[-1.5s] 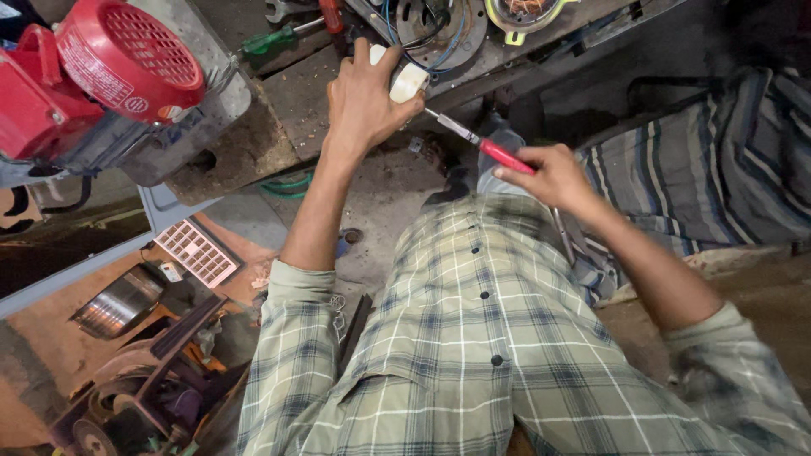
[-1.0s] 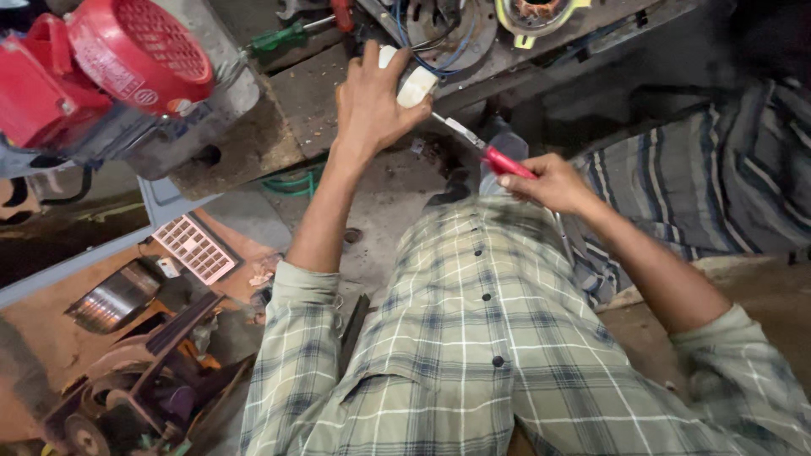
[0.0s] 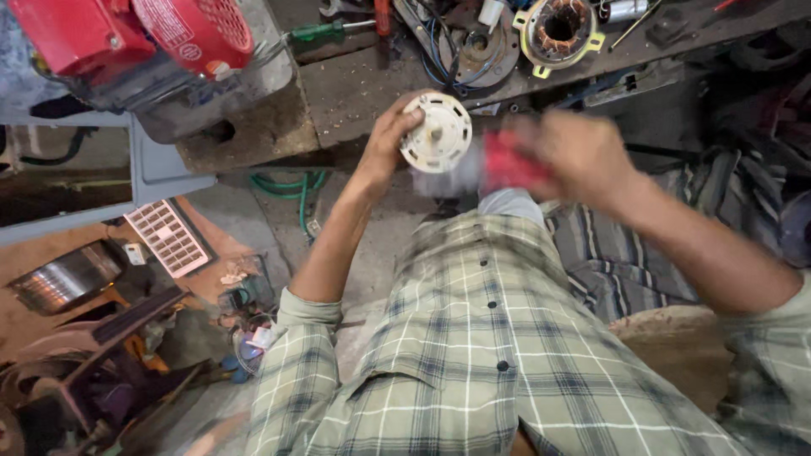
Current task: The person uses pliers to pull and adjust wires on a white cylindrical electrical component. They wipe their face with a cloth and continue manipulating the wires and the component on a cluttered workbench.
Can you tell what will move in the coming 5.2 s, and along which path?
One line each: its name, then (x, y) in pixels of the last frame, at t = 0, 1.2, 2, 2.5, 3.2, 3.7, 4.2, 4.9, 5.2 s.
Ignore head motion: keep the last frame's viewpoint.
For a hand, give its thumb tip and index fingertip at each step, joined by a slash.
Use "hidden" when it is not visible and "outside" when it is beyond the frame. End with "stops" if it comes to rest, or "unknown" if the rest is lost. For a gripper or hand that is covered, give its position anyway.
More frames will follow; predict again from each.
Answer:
white cylindrical motor: (435, 132) (418, 128) (446, 92) (449, 70) (448, 74) (419, 95) (422, 103) (403, 109) (397, 105)
red-handled pliers: (494, 165) (520, 107) outside stops
left hand: (414, 118)/(431, 102) (396, 120)/(409, 97) (417, 96)/(417, 72) (420, 80)/(413, 61) (424, 84)/(409, 67) (444, 83)/(390, 70) (438, 94)/(395, 76) (419, 104)/(370, 85) (413, 103)/(364, 78)
right hand: (510, 178)/(509, 142) (534, 137)/(543, 114) (455, 84)/(440, 70) (445, 62)/(463, 42) (455, 64)/(445, 50) (470, 96)/(482, 80) (475, 102)/(466, 86) (444, 114)/(465, 110) (442, 111)/(451, 98)

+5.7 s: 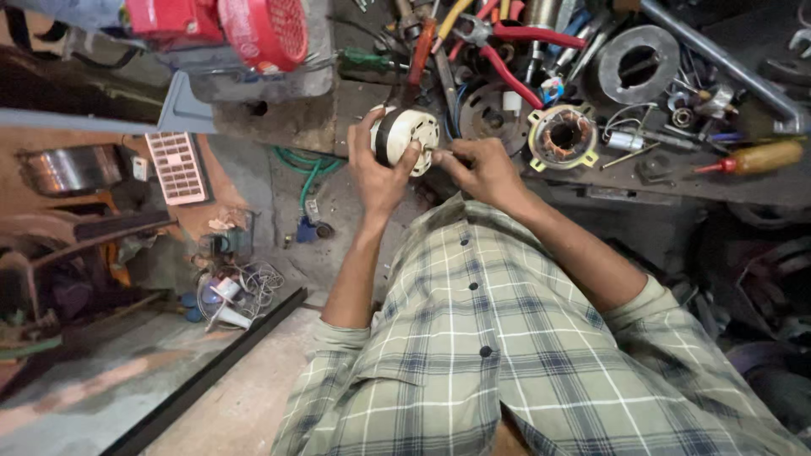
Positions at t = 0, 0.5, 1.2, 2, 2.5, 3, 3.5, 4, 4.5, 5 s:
white cylindrical motor: (404, 138) (408, 125) (407, 130) (414, 126) (415, 121) (416, 121) (397, 121) (415, 119) (428, 118) (441, 138)
red-handled pliers: (504, 46) (504, 46) (504, 46) (504, 46) (504, 46) (504, 46) (488, 40) (555, 137) (550, 176) (596, 167)
left hand: (417, 144)/(382, 111) (426, 134)/(400, 108) (433, 140)/(397, 113) (438, 131)/(396, 101) (437, 124)/(394, 101) (441, 132)/(392, 96) (387, 113)/(370, 86) (366, 116)/(400, 94) (399, 111)/(422, 79) (422, 138)/(442, 99)
right hand: (444, 160)/(457, 168) (747, 313)/(661, 381) outside/(728, 284) unknown

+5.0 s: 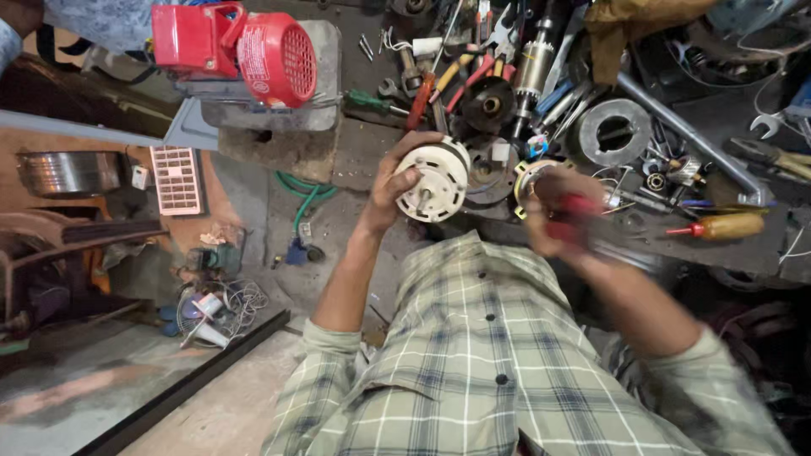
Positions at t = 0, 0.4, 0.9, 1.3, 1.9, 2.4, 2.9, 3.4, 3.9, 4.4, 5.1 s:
white cylindrical motor: (432, 180) (438, 198) (432, 170) (423, 172) (417, 175) (412, 176) (414, 178) (414, 175) (405, 167) stops
red-handled pliers: (573, 220) (511, 181) (601, 94) stops
left hand: (414, 179)/(436, 143) (431, 196)/(449, 160) (443, 169)/(419, 137) (445, 174)/(411, 146) (440, 189)/(415, 154) (433, 184)/(405, 152) (433, 186)/(407, 151) (422, 168)/(400, 143) (388, 152)/(393, 140) (403, 166)/(405, 155) (403, 159)/(395, 141)
right hand: (516, 197)/(540, 182) (514, 204)/(529, 186) (532, 135)/(544, 112) (458, 190)/(465, 185) (444, 199)/(444, 199) (438, 194)/(441, 203) (439, 195)/(445, 208) (434, 193)/(438, 189) (413, 174)/(414, 160) (427, 183)/(431, 151) (513, 101)/(529, 67)

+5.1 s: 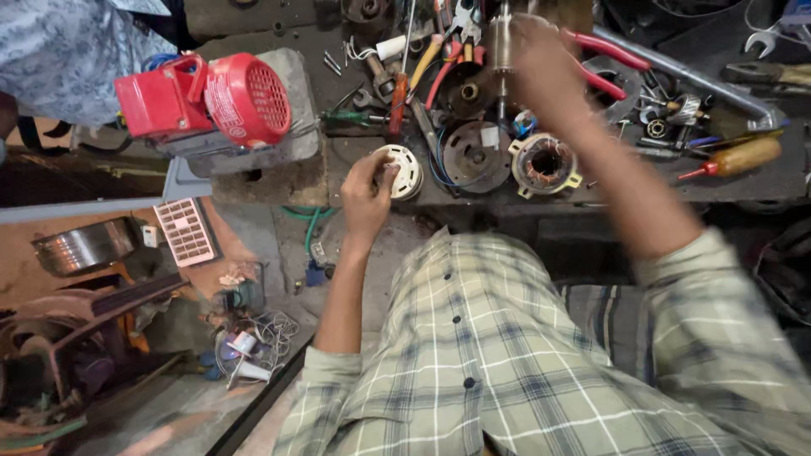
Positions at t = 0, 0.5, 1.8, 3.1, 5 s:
brown cloth rag: (573, 18) (616, 12) (557, 89) (552, 55) hidden
left hand: (395, 164)/(383, 149) (388, 129)/(422, 79) (539, 192)/(509, 119) (565, 192)/(516, 103) (394, 171)/(390, 163)
right hand: (492, 80)/(499, 43) (550, 69)/(574, 21) (534, 165)/(476, 154) (535, 89)/(485, 87) unknown

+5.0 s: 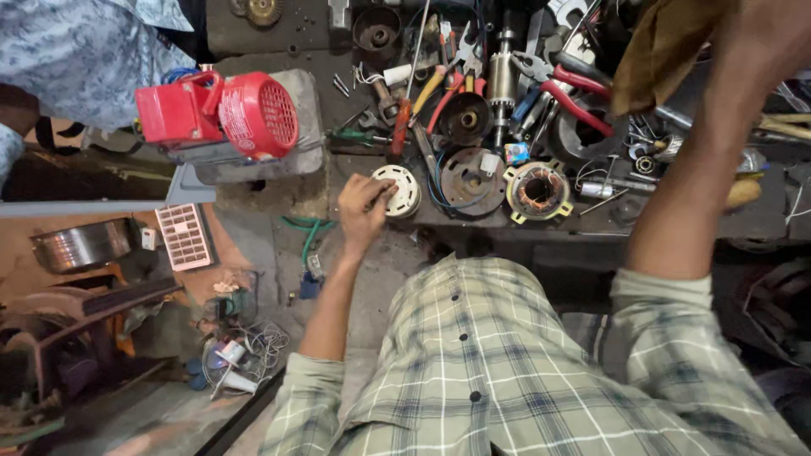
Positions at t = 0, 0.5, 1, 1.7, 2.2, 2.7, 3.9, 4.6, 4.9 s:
red-handled pliers: (565, 86) (568, 81) (685, 124) (454, 224) (466, 216) (457, 227) (474, 228) (457, 234) (458, 241)

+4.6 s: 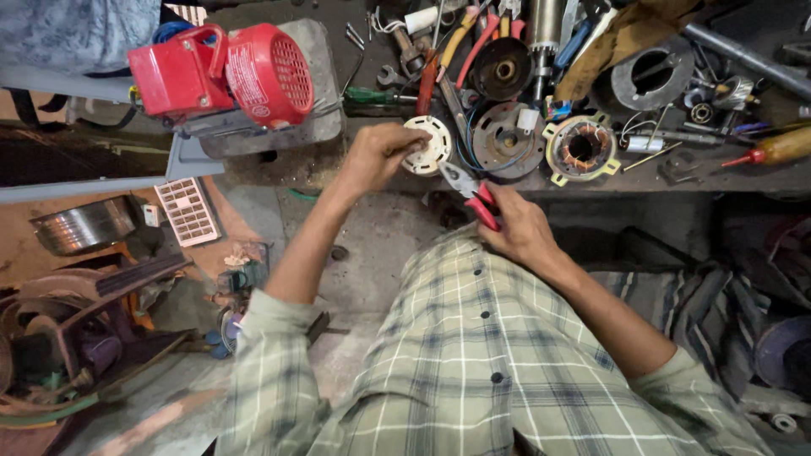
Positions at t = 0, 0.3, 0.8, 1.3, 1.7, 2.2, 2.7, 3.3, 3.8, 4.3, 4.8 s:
white cylindrical motor: (426, 146) (422, 151) (424, 147) (427, 146) (426, 146) (425, 146) (425, 147) (424, 147) (418, 170) (408, 166) (408, 166)
red-handled pliers: (478, 198) (481, 204) (484, 194) (470, 198) (492, 212) (484, 190) (494, 156) (491, 141) (496, 169) (485, 176) (476, 167)
left hand: (420, 148)/(425, 134) (417, 156)/(421, 145) (425, 145)/(422, 135) (409, 158)/(425, 140) (416, 151)/(422, 139) (417, 148)/(420, 135) (423, 146)/(419, 136) (425, 145)/(421, 139) (409, 176)/(418, 162) (409, 169)/(406, 159) (407, 166)/(403, 160)
right hand: (480, 225)/(487, 183) (482, 229)/(488, 185) (489, 219)/(491, 170) (474, 219)/(477, 175) (474, 216)/(484, 172) (482, 211)/(494, 169) (480, 170)/(499, 122) (488, 171)/(502, 129) (485, 194)/(504, 156) (471, 195)/(484, 147) (470, 186)/(478, 146)

